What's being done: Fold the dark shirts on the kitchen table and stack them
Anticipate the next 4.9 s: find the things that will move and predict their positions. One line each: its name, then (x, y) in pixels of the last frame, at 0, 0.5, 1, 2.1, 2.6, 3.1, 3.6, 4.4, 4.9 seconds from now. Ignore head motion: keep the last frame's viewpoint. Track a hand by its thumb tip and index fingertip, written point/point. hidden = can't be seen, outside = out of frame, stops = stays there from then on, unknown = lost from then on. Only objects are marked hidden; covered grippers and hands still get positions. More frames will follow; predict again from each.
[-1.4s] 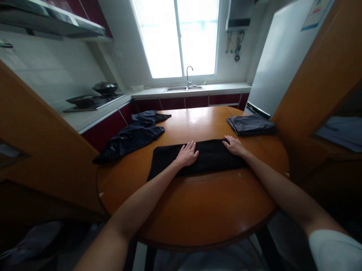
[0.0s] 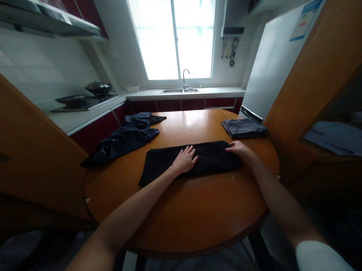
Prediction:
black folded shirt: (201, 160) (190, 164) (190, 164) (196, 161) (193, 162) (179, 168) (184, 166) (161, 163) (158, 162)
left hand: (198, 157)/(196, 150) (192, 156)/(190, 148) (153, 156)/(150, 150) (195, 159)/(194, 153) (196, 158)/(196, 151) (188, 150)/(188, 141) (198, 151)/(195, 141) (154, 163)/(154, 150) (149, 166)/(151, 150)
right hand: (225, 150)/(226, 148) (207, 150)/(208, 143) (193, 154)/(194, 147) (225, 147)/(229, 149) (221, 144)/(220, 141) (186, 154)/(184, 144) (209, 141)/(207, 141) (181, 143)/(180, 144) (179, 146)/(179, 147)

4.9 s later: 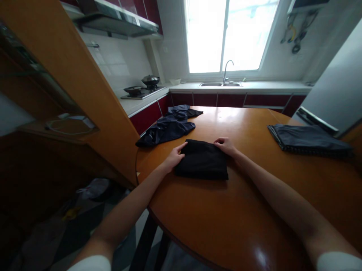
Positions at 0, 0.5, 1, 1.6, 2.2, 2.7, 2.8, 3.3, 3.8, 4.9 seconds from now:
black folded shirt: (201, 160) (203, 159) (210, 165) (204, 171) (204, 171) (204, 171) (204, 171) (204, 171) (204, 171) (210, 161)
left hand: (185, 157)/(188, 142) (182, 154)/(189, 141) (207, 154)/(208, 145) unknown
right hand: (214, 143)/(213, 144) (214, 142)/(213, 144) (217, 142)/(213, 139) (210, 175)/(206, 160) (227, 176)/(209, 163) (206, 166)/(202, 156) (203, 161)/(202, 150) (220, 145)/(225, 139) (215, 156)/(217, 147) (217, 159)/(221, 158)

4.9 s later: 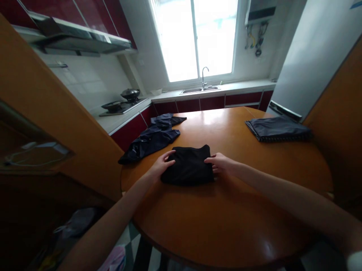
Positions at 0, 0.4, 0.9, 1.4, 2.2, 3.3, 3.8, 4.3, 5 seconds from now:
black folded shirt: (189, 166) (248, 139) (289, 112) (281, 118) (276, 125) (272, 124) stops
left hand: (179, 160)/(175, 150) (216, 145)/(211, 133) (264, 118)/(257, 107) (264, 122)/(255, 114) (265, 119)/(261, 115) (202, 149)/(204, 143) (203, 152)/(205, 146) (202, 150)/(205, 146) (173, 147)/(173, 143)
right hand: (203, 161)/(207, 160) (248, 144)/(246, 143) (299, 108)/(295, 112) (289, 115)/(289, 114) (277, 116)/(279, 114) (216, 146)/(218, 140) (219, 148)/(221, 142) (222, 148)/(222, 145) (223, 148)/(223, 145)

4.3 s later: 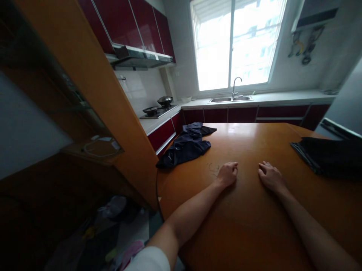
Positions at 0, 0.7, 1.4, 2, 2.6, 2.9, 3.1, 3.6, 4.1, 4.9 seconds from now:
navy button-up shirt: (188, 145) (186, 146) (193, 148) (206, 150) (228, 167) (258, 189) (260, 193) (256, 190) (256, 190) (257, 173)
black crumpled garment: (162, 163) (162, 163) (162, 163) (162, 163) (162, 163) (162, 163) (187, 144) (183, 144) stops
left hand: (236, 169)/(240, 165) (204, 158)/(204, 154) (211, 153)/(212, 144) (209, 149)/(215, 146) (192, 146)/(193, 144) (192, 145)/(193, 144) (204, 150)/(201, 144) (178, 143)/(175, 138) (211, 142)/(213, 138) (261, 144)/(261, 141)
right hand: (260, 169)/(259, 165) (261, 170)/(259, 165) (260, 170)/(259, 166) (237, 165)/(234, 160) (253, 174)/(248, 173) (296, 211)/(290, 208) (300, 202)/(294, 204) (285, 168)/(281, 170) (285, 172)/(279, 172) (280, 175)/(280, 166)

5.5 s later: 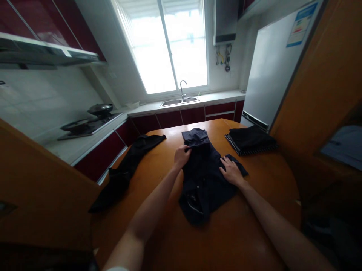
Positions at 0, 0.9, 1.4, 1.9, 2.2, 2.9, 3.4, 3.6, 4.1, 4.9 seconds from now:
navy button-up shirt: (204, 170) (190, 167) (188, 168) (186, 173) (185, 175) (184, 181) (187, 189) (189, 183) (183, 197) (183, 197)
left hand: (189, 149)/(190, 149) (167, 192)/(166, 177) (141, 180)/(140, 176) (149, 195)/(156, 188) (139, 186)/(146, 183) (176, 227)/(181, 213) (174, 227)/(178, 226) (166, 207)/(170, 205) (158, 219)/(162, 215) (166, 159)/(164, 158)
right hand: (220, 167)/(221, 159) (218, 173)/(216, 167) (219, 191)/(216, 190) (218, 203)/(215, 204) (225, 189)/(222, 191) (220, 206)/(213, 207) (243, 173)/(242, 169) (245, 171)/(248, 164) (234, 188)/(229, 184) (219, 152)/(217, 152)

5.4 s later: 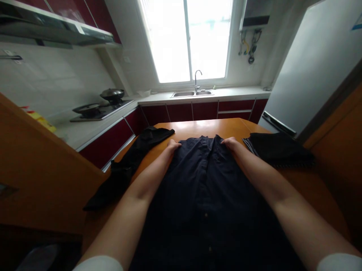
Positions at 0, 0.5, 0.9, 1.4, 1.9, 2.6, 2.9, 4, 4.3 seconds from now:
navy button-up shirt: (205, 192) (203, 181) (202, 175) (202, 178) (203, 179) (206, 181) stops
left hand: (184, 144)/(180, 143) (175, 139)/(172, 137) (176, 137)/(174, 130) (202, 142)/(199, 137) (199, 140)/(197, 135) (198, 141)/(196, 137) (198, 141)/(198, 137) (201, 143)/(201, 138) (198, 141)/(198, 137)

